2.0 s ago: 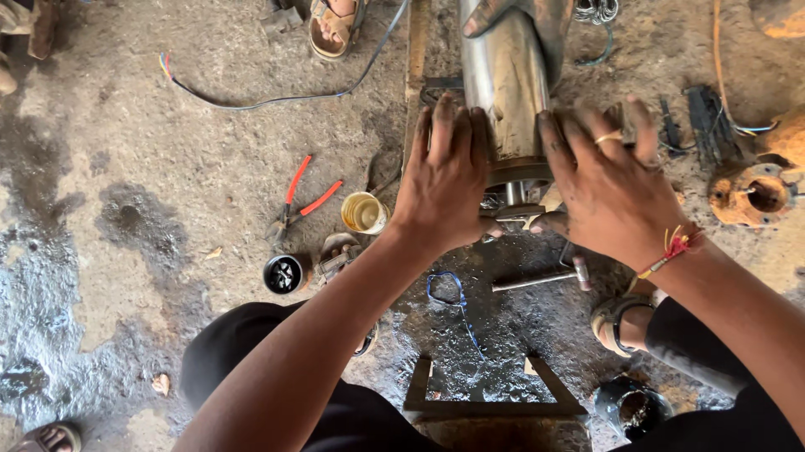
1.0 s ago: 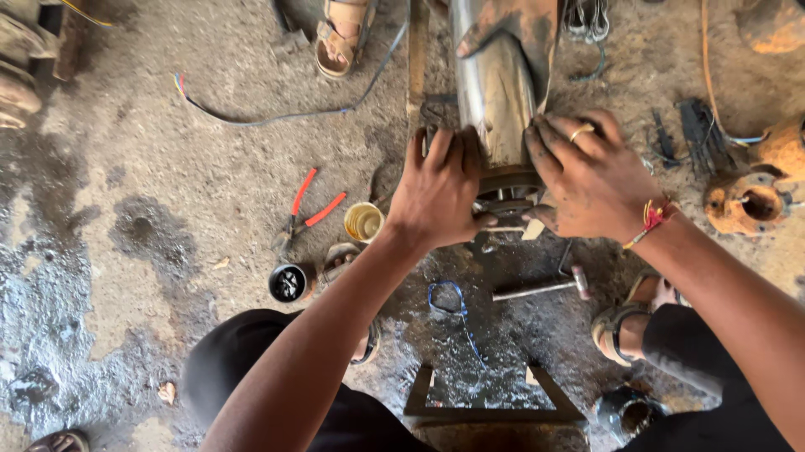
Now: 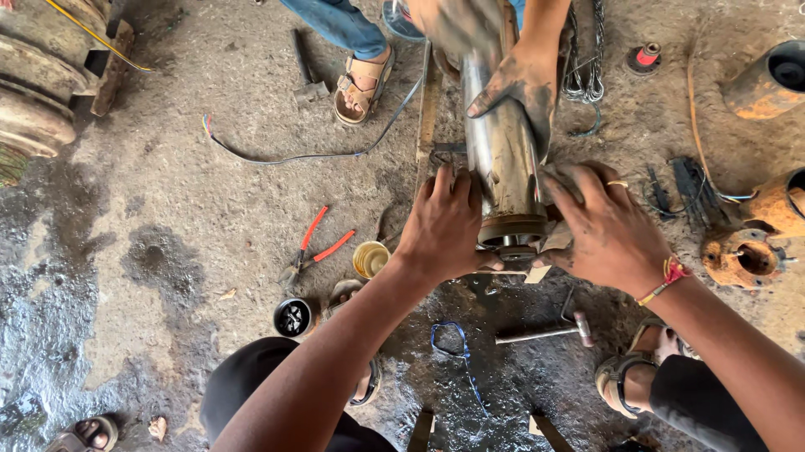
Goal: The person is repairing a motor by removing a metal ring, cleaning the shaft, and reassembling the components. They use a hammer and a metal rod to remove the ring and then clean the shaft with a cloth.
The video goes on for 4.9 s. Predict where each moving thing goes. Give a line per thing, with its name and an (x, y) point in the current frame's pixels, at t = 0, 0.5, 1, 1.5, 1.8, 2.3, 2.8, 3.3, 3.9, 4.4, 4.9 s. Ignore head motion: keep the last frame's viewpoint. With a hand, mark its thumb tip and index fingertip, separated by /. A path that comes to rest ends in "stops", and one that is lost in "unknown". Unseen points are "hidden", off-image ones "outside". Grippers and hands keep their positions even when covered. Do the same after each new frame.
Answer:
motor rotor shaft with dark round end housing: (512, 239) (510, 239) (509, 239) (507, 240) (506, 240) (510, 255) (509, 253) (511, 253) (516, 247) (511, 243) (511, 252)
left hand: (497, 266)/(467, 185) (475, 251)/(470, 201) (475, 263)/(452, 211) (481, 259)/(459, 186) (476, 256)/(459, 190) (475, 260)/(458, 198) (471, 255)/(459, 191) (498, 296)/(472, 195) (482, 256)/(460, 214) (465, 270)/(456, 180) (485, 292)/(468, 184)
right hand: (541, 266)/(547, 172) (558, 257)/(545, 183) (545, 260)/(572, 167) (525, 266)/(555, 190) (528, 264)/(547, 187) (540, 271)/(546, 177) (557, 277)/(544, 184) (541, 295)/(548, 195) (524, 254)/(547, 190) (568, 279)/(556, 197) (536, 298)/(547, 193)

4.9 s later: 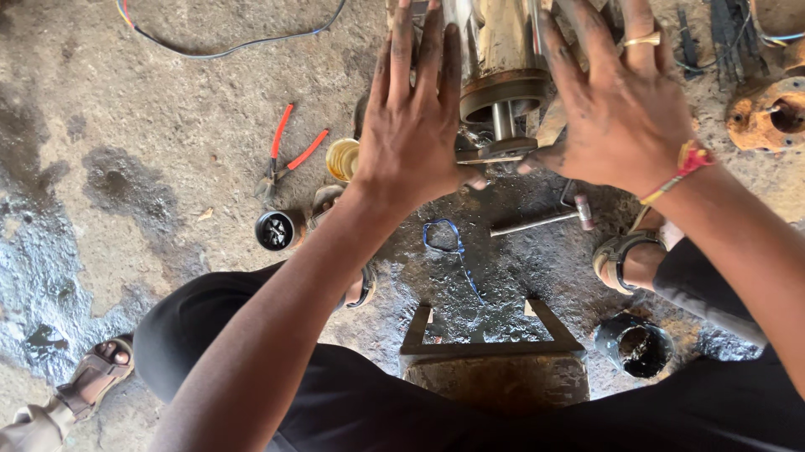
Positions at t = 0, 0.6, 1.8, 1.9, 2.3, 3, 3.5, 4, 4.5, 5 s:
motor rotor shaft with dark round end housing: (503, 116) (504, 98) (495, 83) stops
left hand: (473, 171)/(444, 26) (474, 89)/(458, 21) (501, 152)/(506, 132) (509, 195)/(500, 193) (516, 194)/(513, 167) (497, 260)/(480, 245) (484, 292)/(466, 265) (476, 293)/(463, 264) (457, 283)/(443, 276) (461, 285)/(448, 278)
right hand: (533, 171)/(549, 28) (522, 84)/(543, 4) (542, 120)/outside (539, 121)/outside (560, 104)/outside (695, 93)/outside (696, 103)/outside (685, 111)/outside (675, 123)/(713, 13) (671, 128)/(701, 30)

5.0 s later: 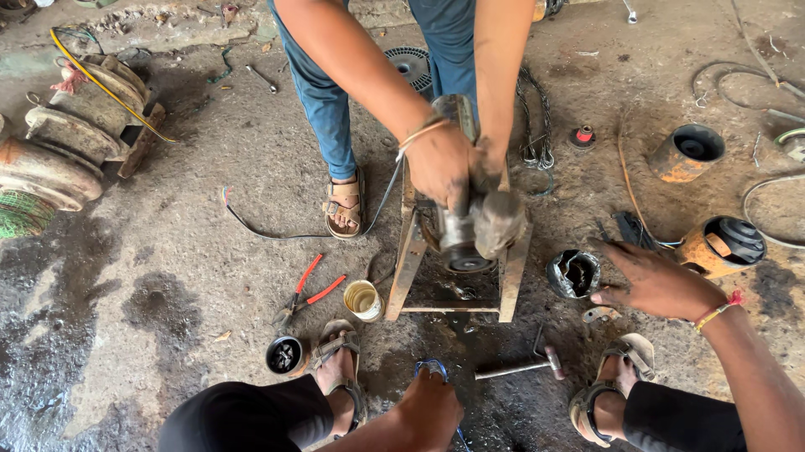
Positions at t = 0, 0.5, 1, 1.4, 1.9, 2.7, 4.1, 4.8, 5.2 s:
left hand: (449, 426)/(437, 419) (447, 428)/(435, 421) (448, 429)/(436, 419) (447, 428)/(437, 420) (448, 426)/(438, 419) (446, 429)/(436, 419) (442, 427)/(435, 420) (432, 422)/(425, 402) (426, 417)/(424, 400)
right hand: (594, 299)/(599, 242) (602, 303)/(603, 249) (608, 304)/(609, 257) (609, 308)/(607, 263) (610, 309)/(607, 267) (609, 310)/(604, 274) (603, 308)/(599, 281) (597, 311)/(590, 273) (601, 315)/(594, 277)

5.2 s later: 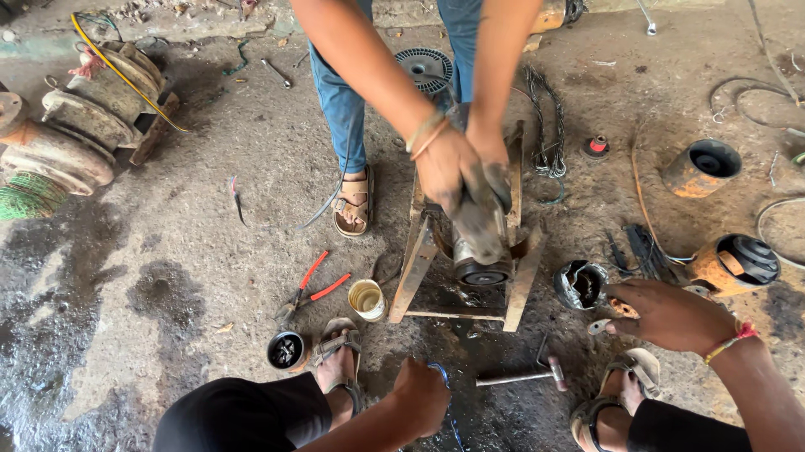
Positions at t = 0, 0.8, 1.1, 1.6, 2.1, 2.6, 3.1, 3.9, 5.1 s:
left hand: (426, 422)/(424, 404) (427, 421)/(423, 401) (426, 421)/(420, 397) (424, 415)/(420, 397) (425, 409)/(422, 398) (423, 401)/(417, 393) (423, 400)/(420, 393) (444, 327)/(421, 323) (432, 284)/(452, 259)
right hand: (611, 328)/(605, 290) (610, 328)/(604, 292) (611, 328)/(605, 293) (611, 332)/(609, 298) (623, 343)/(610, 297) unknown

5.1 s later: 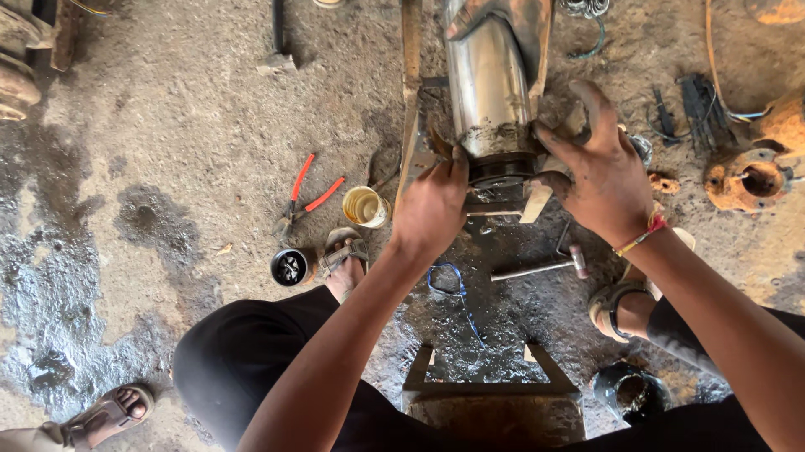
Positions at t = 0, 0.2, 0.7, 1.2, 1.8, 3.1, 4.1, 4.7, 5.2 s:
motor rotor shaft with dark round end housing: (502, 173) (500, 183) (499, 184) (502, 176) (497, 183) (500, 178) (503, 173) (504, 203) (505, 204)
left hand: (434, 182)/(457, 148) (432, 181)/(455, 147) (491, 232)/(455, 139) (462, 184)/(456, 158) (493, 239)/(450, 151) (476, 219)/(452, 145) (464, 186)/(458, 157) (488, 236)/(454, 149) (491, 243)/(468, 198)
right hand: (546, 181)/(538, 135) (553, 177)/(537, 131) (533, 227)/(533, 123) (522, 185)/(542, 106) (536, 225)/(526, 116) (522, 218)/(530, 107) (513, 162)/(545, 98) (542, 234)/(528, 119) (534, 232)/(571, 169)

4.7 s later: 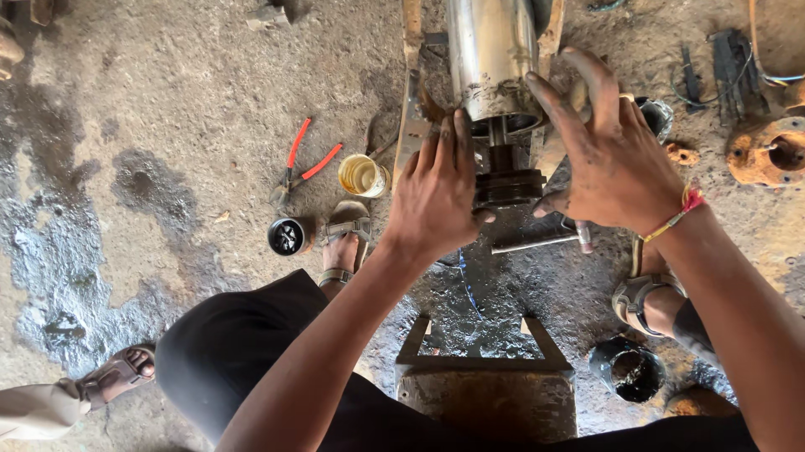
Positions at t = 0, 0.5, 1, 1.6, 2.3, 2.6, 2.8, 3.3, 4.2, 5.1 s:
motor rotor shaft with dark round end housing: (506, 176) (506, 176) (506, 174) (507, 193) (504, 190) (502, 198) (502, 207) (501, 216) (495, 223) (532, 280)
left hand: (487, 210)/(452, 114) (490, 218)/(467, 169) (497, 202)/(481, 167) (492, 222)/(479, 201) (491, 251)/(475, 235) (488, 280)/(480, 253) (492, 291)/(482, 263) (500, 316)/(479, 290) (511, 174)/(499, 188) (538, 272)/(536, 275)
right hand: (546, 210)/(536, 80) (536, 208)/(582, 139) (527, 209)/(537, 179) (532, 231)/(539, 200) (553, 241)/(501, 228) (532, 268)/(527, 246) (535, 296)/(529, 262) (535, 275)/(508, 258) (515, 331)/(515, 303) (574, 399)/(590, 369)

